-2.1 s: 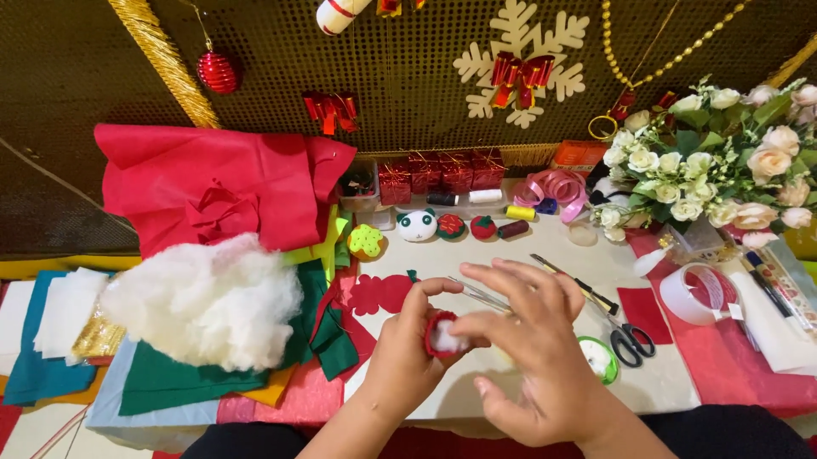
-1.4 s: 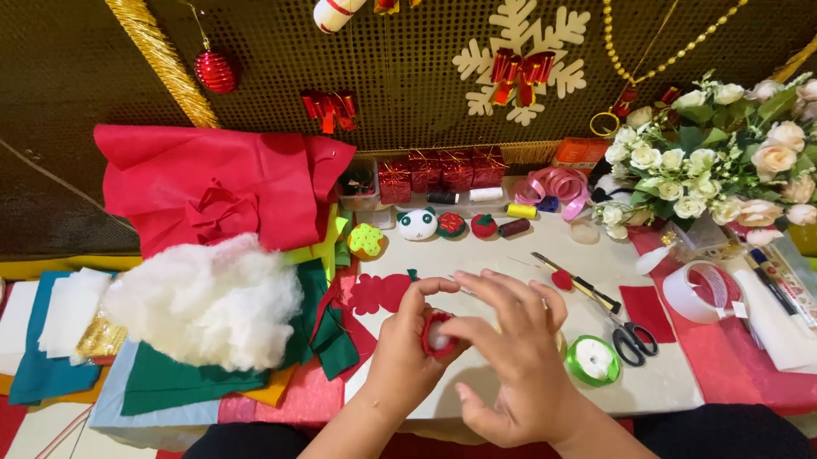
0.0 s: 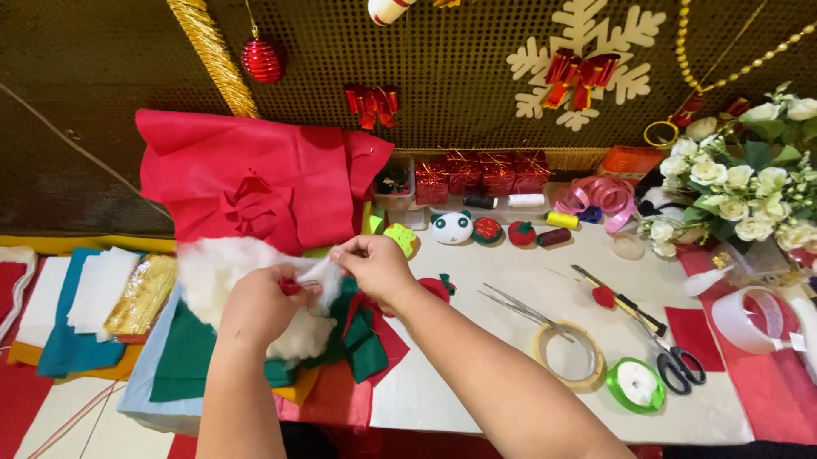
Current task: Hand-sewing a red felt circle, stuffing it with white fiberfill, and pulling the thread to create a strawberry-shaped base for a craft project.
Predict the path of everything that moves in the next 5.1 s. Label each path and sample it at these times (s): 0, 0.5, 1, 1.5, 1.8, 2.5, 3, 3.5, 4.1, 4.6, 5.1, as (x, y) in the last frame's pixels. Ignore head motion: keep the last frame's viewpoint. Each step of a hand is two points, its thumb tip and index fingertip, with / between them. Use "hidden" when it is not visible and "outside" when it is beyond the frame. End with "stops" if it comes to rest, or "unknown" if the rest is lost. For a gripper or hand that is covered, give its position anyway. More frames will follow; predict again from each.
red felt pouch: (291, 287) (293, 286) (302, 283) (296, 275) (413, 297) (502, 342) (489, 329) (483, 325) (510, 353) (503, 352) (513, 330)
large pile of white fiberfill: (249, 293) (268, 294) (256, 295) stops
small tuft of white fiberfill: (327, 265) (372, 233) (342, 252) (467, 183) (560, 253) (549, 325) (542, 313) (535, 324) (526, 350) hidden hidden
left hand: (313, 294)/(300, 290) (316, 298)/(302, 292) (323, 285)/(312, 283) (345, 273)/(310, 219) (457, 292)/(443, 244) (555, 354)/(551, 339) (537, 340)/(528, 321) (523, 332)/(520, 314) (519, 339)/(529, 282) (532, 356)/(512, 274) (536, 359)/(503, 266)
right hand: (336, 256)/(333, 258) (400, 202)/(393, 198) (373, 204)/(372, 204) (524, 180)/(528, 174) (578, 267)/(575, 238) (552, 320)/(542, 302) (546, 330)/(534, 287) (548, 344)/(547, 326) (521, 370)/(534, 358) (520, 405)/(505, 355) (527, 346)/(529, 335)

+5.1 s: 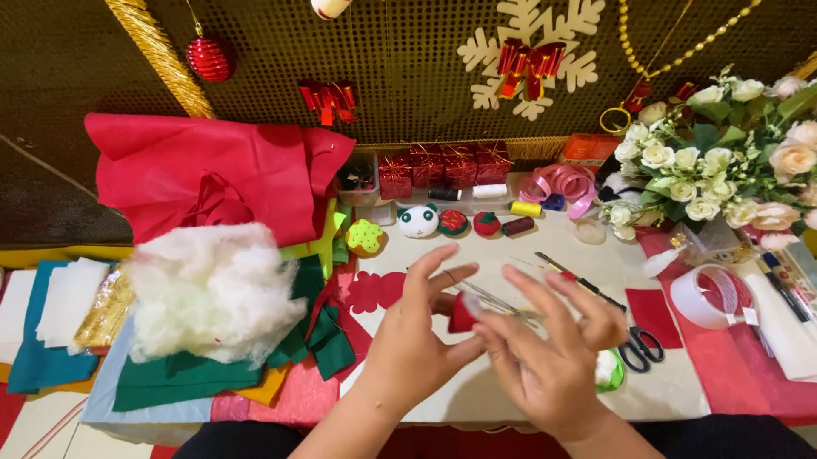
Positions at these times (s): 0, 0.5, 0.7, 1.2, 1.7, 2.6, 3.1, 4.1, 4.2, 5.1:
red felt pouch: (462, 314) (447, 325) (445, 324) (444, 331) (447, 334) (449, 349) (447, 343) (460, 368) (463, 374) (460, 430)
left hand: (487, 341)/(450, 251) (468, 345)/(459, 322) (484, 330)/(455, 327) (479, 322)/(458, 329) (473, 330)/(462, 331) (493, 348)/(467, 339) (488, 342)/(462, 337) (497, 381)/(478, 298) (500, 395)/(484, 301) (478, 449)/(514, 356)
right hand: (475, 329)/(478, 318) (464, 365)/(459, 331) (460, 391)/(454, 327) (459, 388)/(458, 323) (436, 400)/(440, 338) (468, 397)/(449, 339) (466, 406)/(456, 340) (497, 369)/(470, 332) (493, 377)/(469, 342) (490, 441)/(497, 423)

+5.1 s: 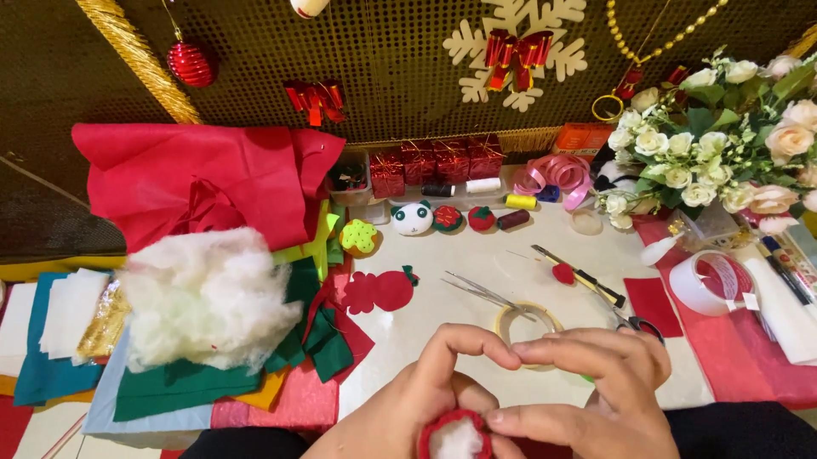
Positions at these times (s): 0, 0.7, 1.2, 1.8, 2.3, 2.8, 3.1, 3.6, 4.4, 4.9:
red felt pouch: (454, 436) (510, 422) (489, 386) (477, 385) (486, 376) (510, 390) (494, 363) (487, 354) (457, 372) (461, 372)
left hand: (471, 455)/(507, 360) (494, 438)/(530, 368) (484, 393)/(514, 374) (480, 395)/(508, 377) (475, 398)/(514, 357) (498, 429)/(526, 354) (471, 401)/(511, 334) (481, 379)/(490, 320) (496, 367)/(468, 365) (493, 370)/(471, 365)
right hand: (485, 446)/(491, 428) (528, 421)/(545, 414) (524, 414)/(529, 380) (508, 410)/(512, 393) (514, 408)/(527, 383) (524, 400)/(555, 373) (503, 366)/(514, 368) (481, 400)/(489, 351) (460, 445)/(458, 365) (454, 438)/(459, 385)

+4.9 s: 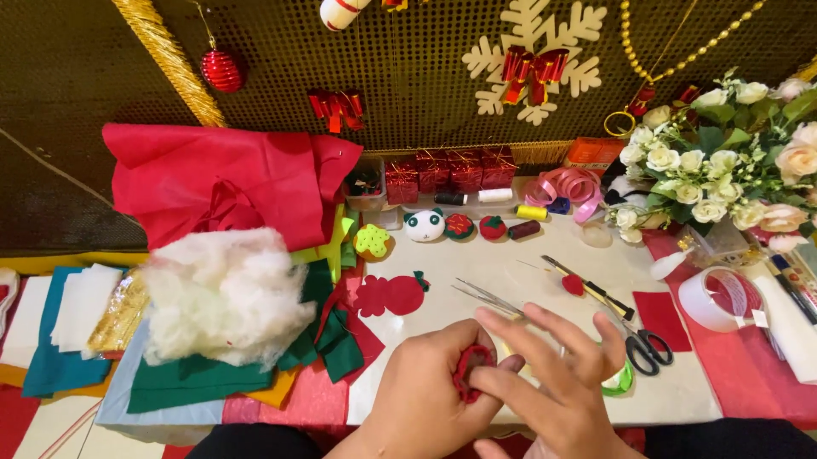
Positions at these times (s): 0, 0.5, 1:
red felt pouch: (472, 374) (461, 379) (433, 339)
left hand: (504, 373)/(482, 366) (514, 392)/(480, 391) (475, 355)/(471, 344)
right hand: (467, 436)/(471, 385) (545, 374)/(497, 320) (505, 376)/(484, 364)

